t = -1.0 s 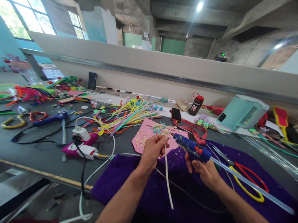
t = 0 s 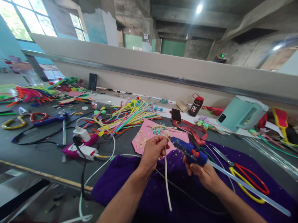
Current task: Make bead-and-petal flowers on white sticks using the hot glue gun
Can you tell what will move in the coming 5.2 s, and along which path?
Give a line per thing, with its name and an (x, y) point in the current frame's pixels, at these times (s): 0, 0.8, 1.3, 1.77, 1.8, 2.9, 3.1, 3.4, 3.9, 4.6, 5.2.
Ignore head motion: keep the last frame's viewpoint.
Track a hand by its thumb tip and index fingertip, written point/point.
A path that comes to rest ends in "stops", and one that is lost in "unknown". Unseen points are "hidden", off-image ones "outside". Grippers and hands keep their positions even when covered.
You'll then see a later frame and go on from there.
blue hot glue gun: (192, 153) (187, 151) (174, 154) (177, 153) stops
white stick with flower head: (166, 173) (162, 169) (161, 171) (164, 174) (164, 173) (164, 176) stops
left hand: (168, 139)/(168, 145) (162, 135)/(163, 142) (165, 137)/(164, 144) (169, 140)/(168, 148) (169, 140)/(168, 148) (173, 143)/(172, 150) stops
right hand: (190, 164)/(183, 164) (189, 157)/(188, 152) (179, 162)/(180, 154) (177, 142)/(175, 140) (177, 141)/(175, 139) (177, 137)/(177, 140) (177, 138)/(177, 139) (177, 138)/(177, 138) (181, 134)/(180, 135) (177, 138)/(176, 142) (176, 138)/(176, 144)

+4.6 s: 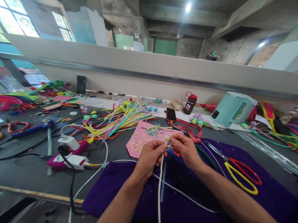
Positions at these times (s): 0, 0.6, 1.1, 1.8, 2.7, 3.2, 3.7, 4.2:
white stick with flower head: (160, 181) (160, 180) (159, 180) (158, 181) (143, 187) stops
left hand: (168, 144)/(166, 151) (168, 145)/(166, 151) (163, 142)/(163, 150) (164, 143)/(164, 152) (171, 154)/(169, 160) stops
right hand: (171, 139)/(171, 144) (171, 140)/(171, 145) (171, 141)/(169, 144) (169, 145)/(169, 143) (177, 148)/(176, 150) stops

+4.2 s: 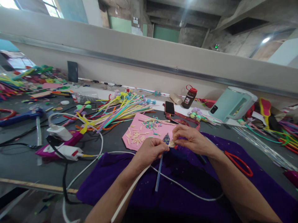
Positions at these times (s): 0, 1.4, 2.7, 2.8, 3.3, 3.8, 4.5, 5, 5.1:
white stick with flower head: (137, 178) (137, 173) (137, 176) (137, 176) (137, 171) (142, 169) (143, 169) (157, 162) (157, 161)
left hand: (168, 147)/(168, 152) (167, 144)/(167, 150) (166, 145)/(168, 150) (167, 145)/(168, 150) (161, 139)/(164, 143) (164, 141)/(166, 146) (165, 141)/(166, 147) (160, 135)/(162, 137) (159, 135)/(162, 136)
right hand: (175, 142)/(175, 145) (175, 139)/(169, 134) (174, 139)/(173, 142) (173, 139)/(172, 142) (177, 130)/(172, 125) (172, 141)/(168, 125) (171, 144)/(166, 133) (172, 133)/(169, 131) (168, 138)/(166, 138)

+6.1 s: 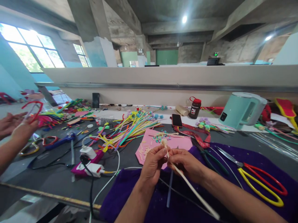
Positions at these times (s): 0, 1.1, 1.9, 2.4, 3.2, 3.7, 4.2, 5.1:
white stick with flower head: (186, 180) (175, 177) (175, 179) (175, 179) (174, 180) (174, 179) (174, 180) (178, 180)
left hand: (167, 150)/(170, 150) (174, 152)/(173, 155) (175, 152)/(172, 156) (175, 153)/(173, 155) (175, 153)/(173, 156) (175, 153)/(174, 153) (174, 153)/(175, 155) (164, 148)/(167, 147)
right hand: (170, 162)/(171, 163) (174, 146)/(175, 150) (175, 148)/(177, 152) (175, 148)/(178, 152) (176, 149)/(176, 153) (178, 148)/(178, 153) (177, 149)/(177, 153) (169, 157)/(172, 165)

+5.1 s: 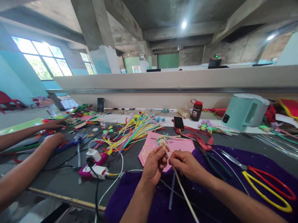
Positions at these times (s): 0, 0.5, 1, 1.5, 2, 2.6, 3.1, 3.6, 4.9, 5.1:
white stick with flower head: (179, 181) (180, 180) (178, 177) (175, 176) (163, 182) (154, 169) (152, 163) (151, 165) (166, 176) (168, 178)
left hand: (166, 150)/(168, 149) (167, 151)/(168, 148) (166, 149)/(169, 147) (167, 150)/(168, 151) (160, 147)/(160, 148) (154, 140)/(156, 141) (152, 138)/(153, 139) (153, 140)/(155, 141) (168, 147)/(169, 152) (169, 148)/(170, 153)
right hand: (171, 159)/(173, 167) (171, 159)/(173, 166) (171, 159)/(174, 167) (170, 161)/(175, 168) (174, 156)/(176, 160) (182, 156)/(182, 159) (164, 148)/(163, 149) (161, 147)/(161, 147) (175, 149)/(176, 149) (174, 148)/(175, 149)

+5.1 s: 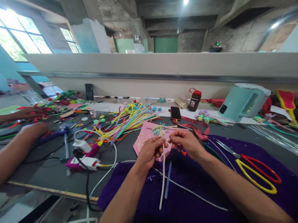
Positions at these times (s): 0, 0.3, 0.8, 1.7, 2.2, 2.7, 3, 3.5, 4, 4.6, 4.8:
blue hot glue gun: (175, 154) (175, 154) (175, 154) (175, 154) (175, 154) (175, 154) (175, 154) (175, 154) (175, 154) (175, 153) (185, 146)
right hand: (171, 139)/(171, 141) (170, 138)/(170, 140) (169, 138)/(168, 141) (171, 137)/(171, 139) (170, 140)/(169, 141) (171, 142)/(167, 144) (169, 142)/(170, 144) (170, 142)/(170, 144) (176, 140)/(175, 144) (182, 161)/(183, 154) (188, 151)/(187, 149)

